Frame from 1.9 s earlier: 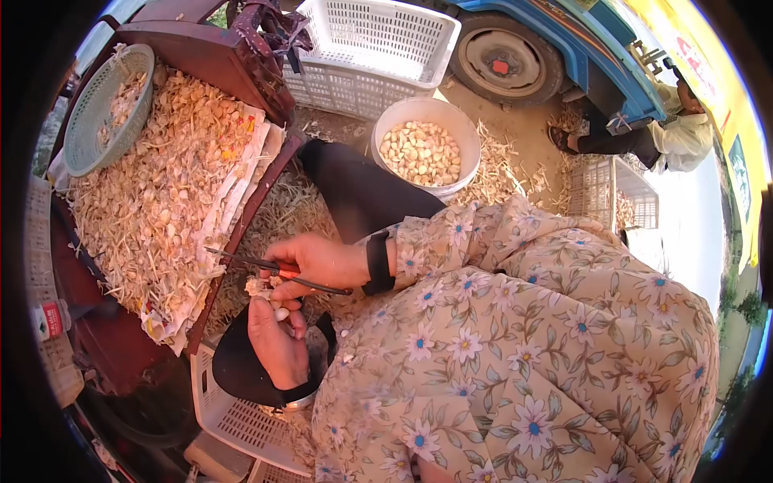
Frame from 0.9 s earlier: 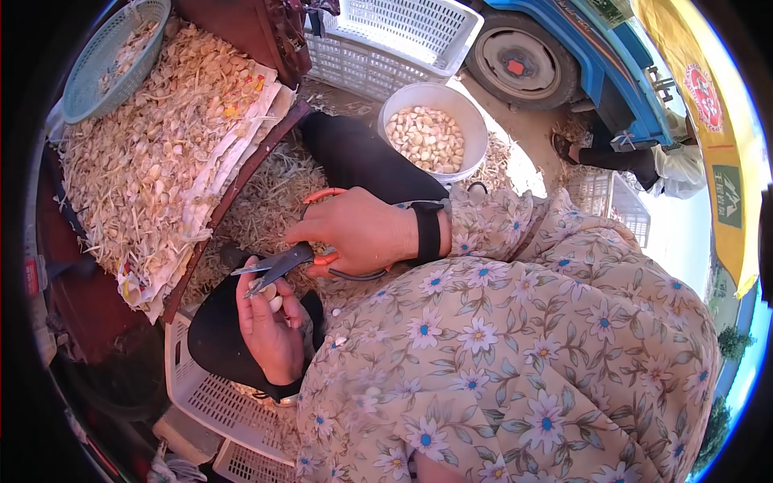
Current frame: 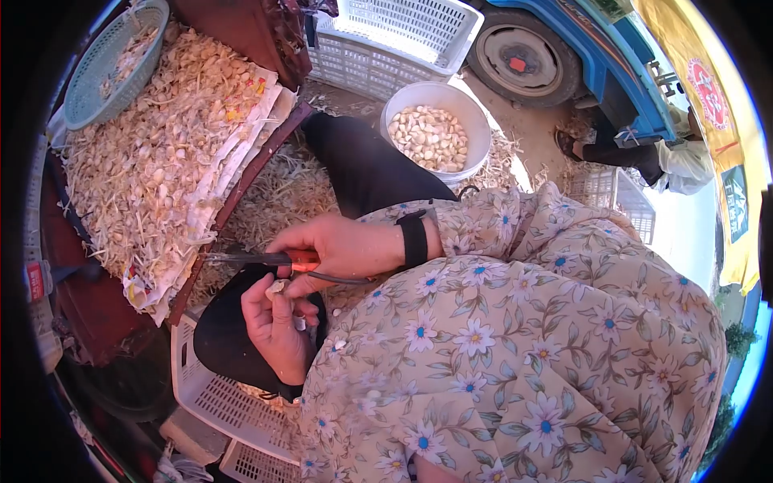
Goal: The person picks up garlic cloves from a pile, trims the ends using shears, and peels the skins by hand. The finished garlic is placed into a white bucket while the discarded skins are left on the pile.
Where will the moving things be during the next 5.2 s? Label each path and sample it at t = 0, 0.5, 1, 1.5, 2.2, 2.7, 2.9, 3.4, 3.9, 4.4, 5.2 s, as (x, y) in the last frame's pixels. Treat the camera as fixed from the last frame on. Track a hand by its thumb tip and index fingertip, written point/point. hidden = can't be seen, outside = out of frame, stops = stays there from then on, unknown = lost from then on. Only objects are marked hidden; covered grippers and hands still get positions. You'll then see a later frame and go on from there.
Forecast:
orange-handled shears: (285, 261) (282, 265) (279, 349) (272, 411) (227, 89) (233, 97) (233, 97) (233, 97) (233, 97) (233, 97) (221, 98)
garlic clove: (277, 287) (289, 289) (262, 340) (244, 381) hidden hidden hidden hidden hidden hidden hidden
left hand: (275, 292)/(268, 276) (292, 295)/(280, 286) (270, 323)/(268, 315) (241, 386)/(242, 376) (260, 402)/(262, 404) (265, 397)/(265, 395) (269, 394)/(269, 391) (271, 386)/(271, 382) (269, 389)/(270, 386) (264, 382)/(266, 378) (118, 237)/(111, 233)
right hand: (298, 299)/(272, 262) (300, 300)/(294, 274) (295, 351)/(253, 346) (283, 406)/(240, 418) (233, 95)/(232, 75) unknown

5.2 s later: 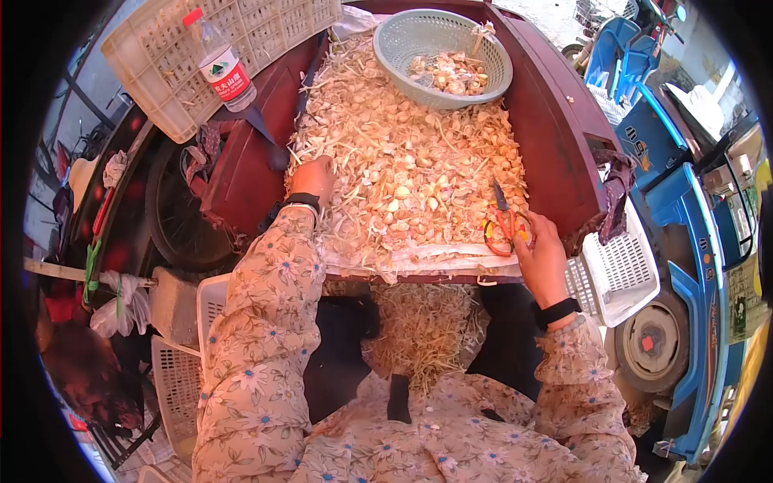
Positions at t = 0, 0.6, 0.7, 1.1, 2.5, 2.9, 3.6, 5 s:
orange-handled shears: (505, 219) (501, 213) (495, 211) (467, 240) (469, 201) (473, 197) (478, 199) (458, 219)
garlic clove: hidden hidden (349, 186) (394, 196) (388, 185) hidden hidden hidden
left hand: (331, 176)/(327, 164) (351, 200)/(354, 187) (359, 198)/(357, 190) (408, 202)/(412, 200) (385, 184)/(387, 179) (404, 225)/(411, 222) (403, 211)/(407, 200) (424, 192)/(423, 177)
right hand: (518, 238)/(528, 216) (503, 232)/(512, 212) (487, 236)/(501, 211) (458, 252)/(465, 233) (460, 209)/(471, 197) (465, 204)/(472, 194) (471, 201)/(477, 193) (457, 240)/(471, 211)

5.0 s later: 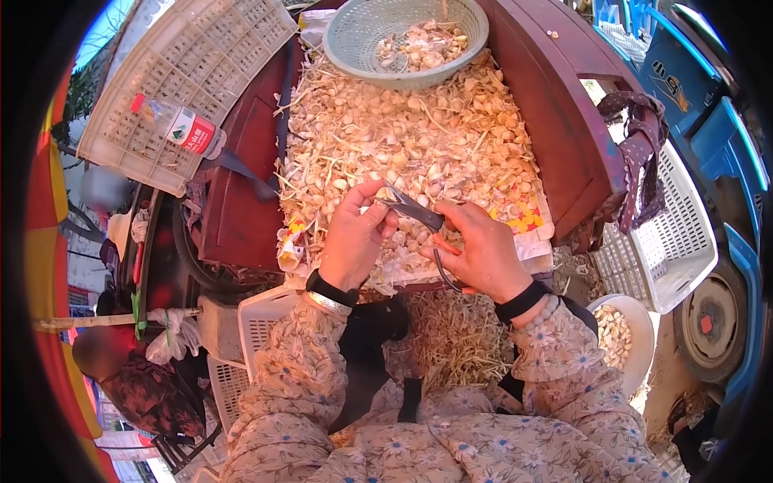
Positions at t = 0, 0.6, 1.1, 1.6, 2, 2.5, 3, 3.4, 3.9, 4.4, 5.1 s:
orange-handled shears: (436, 222) (439, 224) (477, 207) (489, 194) (493, 197) (492, 200) (460, 218) (475, 210) (463, 214) (486, 207) (474, 215)
garlic clove: (383, 198) (333, 258) hidden hidden hidden hidden hidden hidden hidden hidden hidden
garlic clove: hidden hidden hidden hidden hidden (382, 199) (388, 218) (363, 293) (651, 367) hidden hidden
left hand: (383, 201)/(384, 183) (332, 257)/(332, 247) (323, 290)/(324, 276) (407, 230)/(405, 213) (408, 225)/(407, 215) (400, 203)/(400, 196) (399, 217)/(406, 208) (367, 290)/(373, 287) (649, 375)/(656, 363) (514, 305)/(521, 294) (383, 270)/(385, 256)
right hand: (429, 251)/(444, 213) (426, 241)/(430, 236) (464, 210)/(464, 204) (476, 194)/(474, 192) (479, 197)/(476, 195) (478, 199)/(476, 198) (447, 233)/(456, 217) (460, 219)/(464, 214) (449, 230)/(469, 218) (473, 219)/(481, 214) (458, 223)/(464, 218)

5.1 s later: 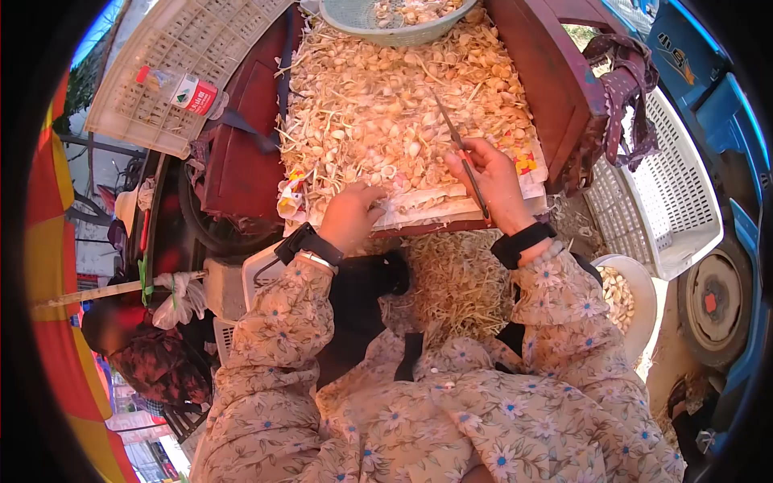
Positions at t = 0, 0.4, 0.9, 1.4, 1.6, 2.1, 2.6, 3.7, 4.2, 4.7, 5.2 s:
orange-handled shears: (463, 151) (470, 147) (470, 142) (473, 144) (475, 145) (445, 170) (429, 190) (433, 208) (430, 222) (429, 205) (420, 220)
garlic clove: hidden hidden hidden hidden (377, 168) (376, 154) (373, 179) (379, 202) (375, 211) (396, 241) (393, 258)
left hand: (377, 211)/(379, 197) (377, 177)/(373, 178) (401, 188)/(399, 168) (388, 180)/(390, 167) (383, 174)/(382, 165) (371, 155)/(378, 141) (361, 150)/(382, 166) (388, 207)/(396, 198) (382, 215)/(389, 207) (405, 245)/(415, 229) (403, 259)/(413, 238)

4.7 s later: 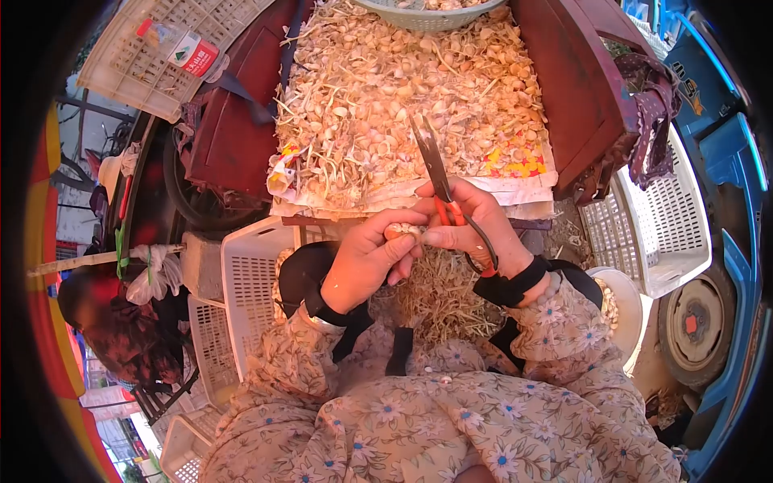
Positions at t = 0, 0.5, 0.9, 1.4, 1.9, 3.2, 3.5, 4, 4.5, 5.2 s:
orange-handled shears: (444, 197) (430, 212) (434, 197) (487, 155) (482, 163) (517, 144) (516, 140) (471, 160) (464, 177) (493, 157)
garlic clove: (402, 232) (396, 250) (264, 281) hidden hidden hidden hidden hidden hidden hidden
garlic clove: hidden hidden hidden hidden hidden hidden (411, 91) (407, 133) (404, 144) (655, 345)
left hand: (411, 237)/(421, 221) (409, 252)/(419, 229) (271, 281)/(271, 269) (338, 116)/(349, 108) (345, 127)/(341, 111) (409, 87)/(412, 74) (403, 97)/(410, 84) (420, 142)/(417, 123) (419, 159)/(415, 147) (646, 353)/(661, 345)
right hand: (426, 228)/(421, 191) (411, 244)/(408, 216) (416, 214)/(415, 201) (470, 157)/(467, 151) (462, 173)/(464, 158) (505, 137)/(496, 142) (505, 132)/(497, 137) (458, 184)/(476, 149) (450, 197)/(458, 171) (487, 143)/(471, 156)

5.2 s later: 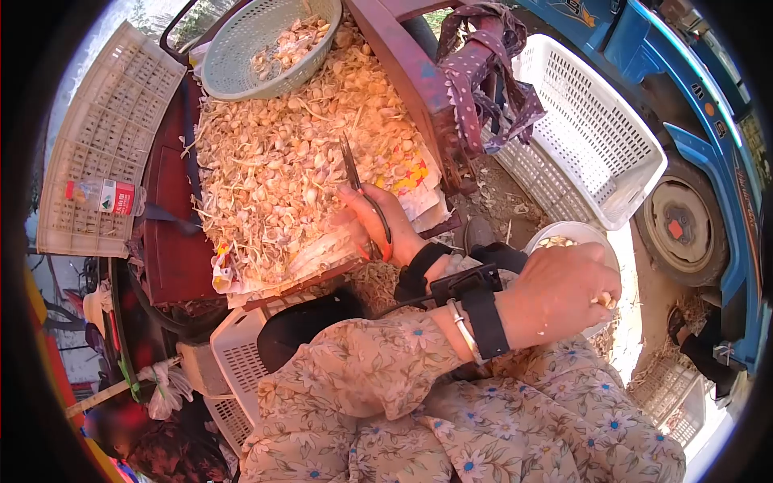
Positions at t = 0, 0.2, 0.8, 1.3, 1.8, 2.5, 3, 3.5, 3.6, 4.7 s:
orange-handled shears: (360, 193) (360, 194) (372, 184) (368, 182) (360, 183) (365, 175) (336, 218) (334, 228) (334, 228) (335, 250)
garlic clove: hidden hidden hidden hidden hidden (305, 173) (271, 216) (277, 223) (277, 225) (275, 243)
left hand: (595, 312)/(609, 297) (599, 310)/(616, 293) (314, 120)/(314, 105) (297, 167)/(305, 151) (307, 193)/(308, 181) (309, 176)/(305, 162) (278, 218)/(263, 212) (263, 222)/(273, 212) (263, 228)/(272, 217) (279, 245)/(271, 234)
right hand: (345, 186)/(344, 201) (346, 188)/(345, 203) (361, 176)/(358, 189) (354, 180)/(352, 186) (341, 197)/(346, 188) (346, 185)/(351, 179) (339, 239)/(327, 201) (337, 245)/(330, 211) (337, 246)/(330, 212) (334, 271)/(326, 237)

